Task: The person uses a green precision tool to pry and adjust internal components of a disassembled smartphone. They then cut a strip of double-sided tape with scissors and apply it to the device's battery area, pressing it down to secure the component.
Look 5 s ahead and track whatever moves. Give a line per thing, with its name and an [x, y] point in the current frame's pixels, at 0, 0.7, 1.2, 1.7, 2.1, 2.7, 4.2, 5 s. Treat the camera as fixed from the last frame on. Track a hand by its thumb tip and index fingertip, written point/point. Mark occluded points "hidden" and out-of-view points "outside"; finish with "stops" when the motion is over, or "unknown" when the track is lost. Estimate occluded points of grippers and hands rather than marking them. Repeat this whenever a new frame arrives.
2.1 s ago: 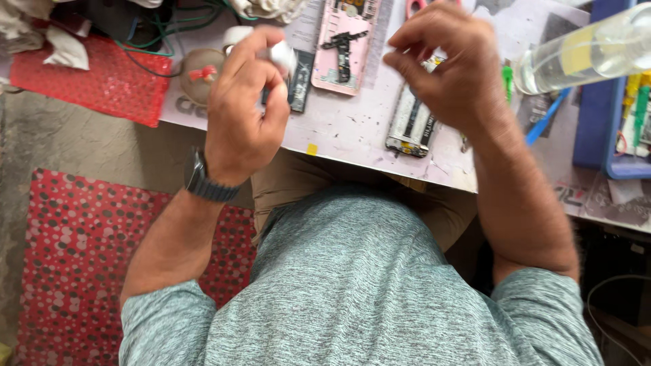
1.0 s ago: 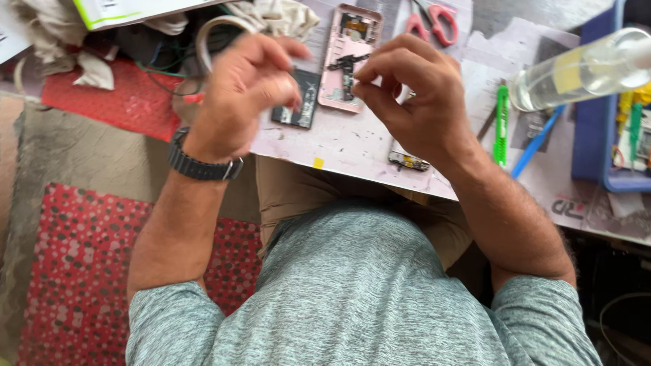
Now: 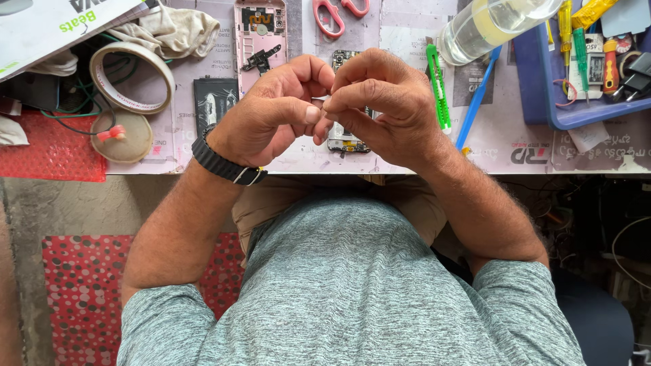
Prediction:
disassembled smartphone: [350, 117] [350, 117] [356, 106] [370, 110] [377, 132] [358, 128] [377, 138] [367, 149]
left hand: [314, 113]/[332, 86] [345, 165]/[325, 129] [347, 159]/[332, 144] [331, 119]/[323, 94] [352, 116]/[353, 79] [340, 140]/[334, 108] [348, 143]/[349, 132] [348, 174]/[351, 163]
right hand: [327, 114]/[331, 105] [384, 87]/[386, 56] [376, 79]/[381, 48] [388, 72]/[388, 42] [375, 83]/[365, 28] [359, 96]/[359, 52] [386, 144]/[396, 95] [400, 159]/[437, 138]

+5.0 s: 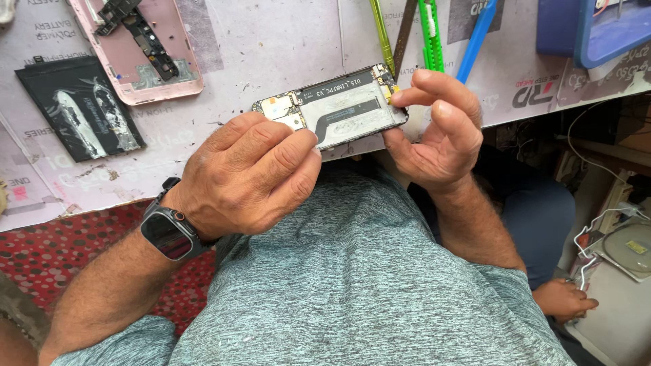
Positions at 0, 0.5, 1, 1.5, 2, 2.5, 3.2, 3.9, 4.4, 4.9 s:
disassembled smartphone: [334, 110] [331, 98] [339, 98] [328, 97] [334, 97] [332, 103] [328, 103] stops
left hand: [312, 165]/[314, 152] [303, 155]/[311, 137] [310, 143]/[317, 128] [309, 145]/[315, 133] [299, 126]/[307, 120] [306, 127]/[290, 104] [308, 127]/[292, 107] [309, 128]/[293, 109] [310, 131]/[298, 117] [302, 130]/[296, 127]
right hand: [381, 123]/[437, 107] [380, 134]/[414, 103] [336, 128]/[377, 101] [345, 118]/[370, 60] [345, 111]/[372, 45] [356, 106]/[376, 32] [368, 131]/[367, 122] [359, 124]/[360, 118] [354, 121]/[357, 116] [353, 122]/[358, 121]

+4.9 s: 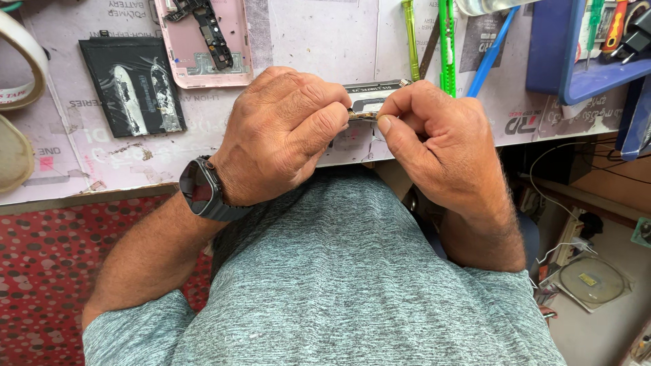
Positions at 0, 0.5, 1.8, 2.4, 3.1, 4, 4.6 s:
left hand: [341, 122]/[341, 116] [335, 125]/[345, 117] [347, 138]/[360, 121] [350, 137]/[360, 121] [350, 135]/[364, 119] [343, 135]/[362, 120] [332, 121]/[354, 112]
right hand: [386, 120]/[390, 119] [385, 116]/[388, 118] [383, 116]/[387, 115] [379, 133]/[388, 116] [387, 141]/[389, 114] [467, 62]/[479, 50] [415, 39]/outside

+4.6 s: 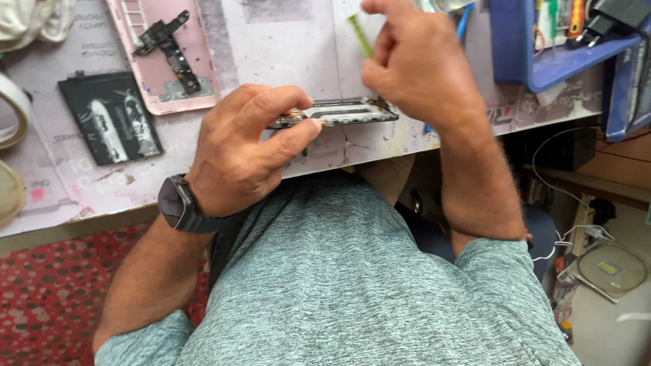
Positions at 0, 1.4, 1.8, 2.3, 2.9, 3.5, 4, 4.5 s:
green precision screwdriver: [362, 39] [401, 79] [402, 80] [402, 79] [401, 73] [400, 73] [408, 73] [410, 108]
right hand: [376, 51]/[367, 12] [409, 84]/[408, 65] [410, 84]/[409, 65] [412, 82]/[410, 64] [410, 77]/[408, 65] [408, 75]/[406, 66] [422, 75]/[418, 63] [363, 116]/[375, 97]

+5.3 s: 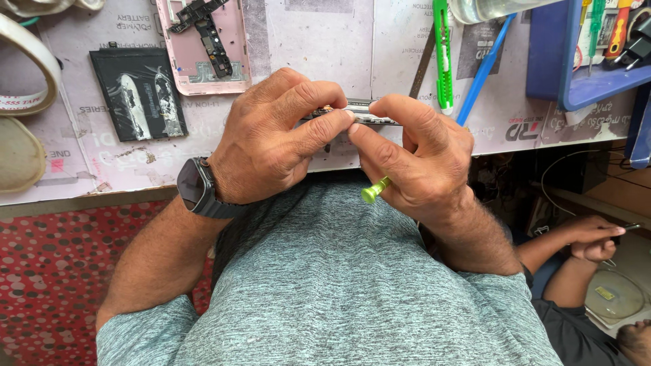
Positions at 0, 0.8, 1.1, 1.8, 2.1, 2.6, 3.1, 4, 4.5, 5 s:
disassembled smartphone: [359, 112] [364, 110] [363, 110] [361, 112] [359, 112] [355, 98] [358, 78] [339, 80] [339, 85] [339, 91]
green precision screwdriver: [377, 189] [393, 180] [383, 172] [402, 161] [409, 155] [421, 158] [395, 173] [376, 184] [409, 162] [399, 178]
left hand: [326, 131]/[349, 115] [329, 126]/[345, 110] [331, 126]/[342, 109] [327, 127]/[341, 110] [329, 121]/[339, 109] [325, 120]/[313, 67] [335, 116]/[277, 35] [333, 116]/[264, 30] [340, 105]/[270, 13] [343, 115]/[293, 11]
right hand: [356, 138]/[355, 124] [365, 129]/[369, 119] [359, 127]/[361, 113] [370, 127]/[380, 106] [383, 129]/[388, 110] [385, 121]/[395, 109] [381, 120]/[392, 108] [360, 128]/[373, 116] [361, 126]/[375, 120] [351, 151]/[368, 129]

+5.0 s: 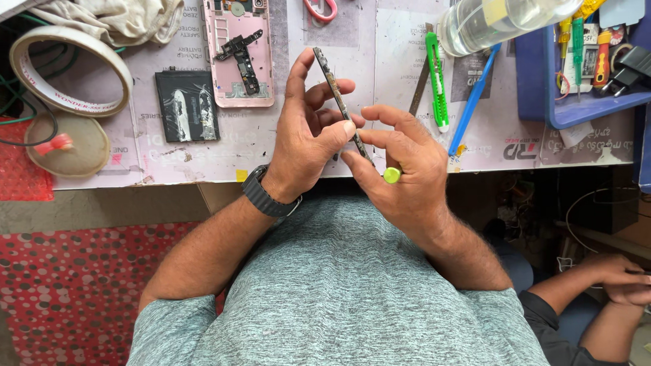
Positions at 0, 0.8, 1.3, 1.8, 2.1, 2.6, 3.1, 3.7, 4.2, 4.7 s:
disassembled smartphone: [342, 106] [361, 128] [364, 125] [366, 126] [365, 125] [366, 125] [367, 126] [367, 126] [365, 126] [346, 108]
green precision screwdriver: [392, 175] [425, 116] [424, 105] [422, 103] [422, 102] [420, 103] [419, 104] [424, 101] [418, 102] [396, 117]
left hand: [346, 127]/[308, 50] [365, 154]/[348, 58] [363, 149]/[356, 56] [366, 150]/[359, 56] [369, 150]/[357, 54] [371, 153]/[359, 55] [373, 154]/[361, 56] [373, 150]/[358, 55] [366, 149]/[356, 55] [338, 126]/[334, 36]
right hand: [350, 153]/[364, 133] [375, 136]/[376, 134] [376, 128]/[375, 128] [379, 130]/[378, 131] [381, 130]/[379, 130] [382, 130]/[381, 130] [386, 132]/[385, 132] [389, 129]/[386, 130] [383, 128]/[380, 128] [387, 123]/[399, 117]

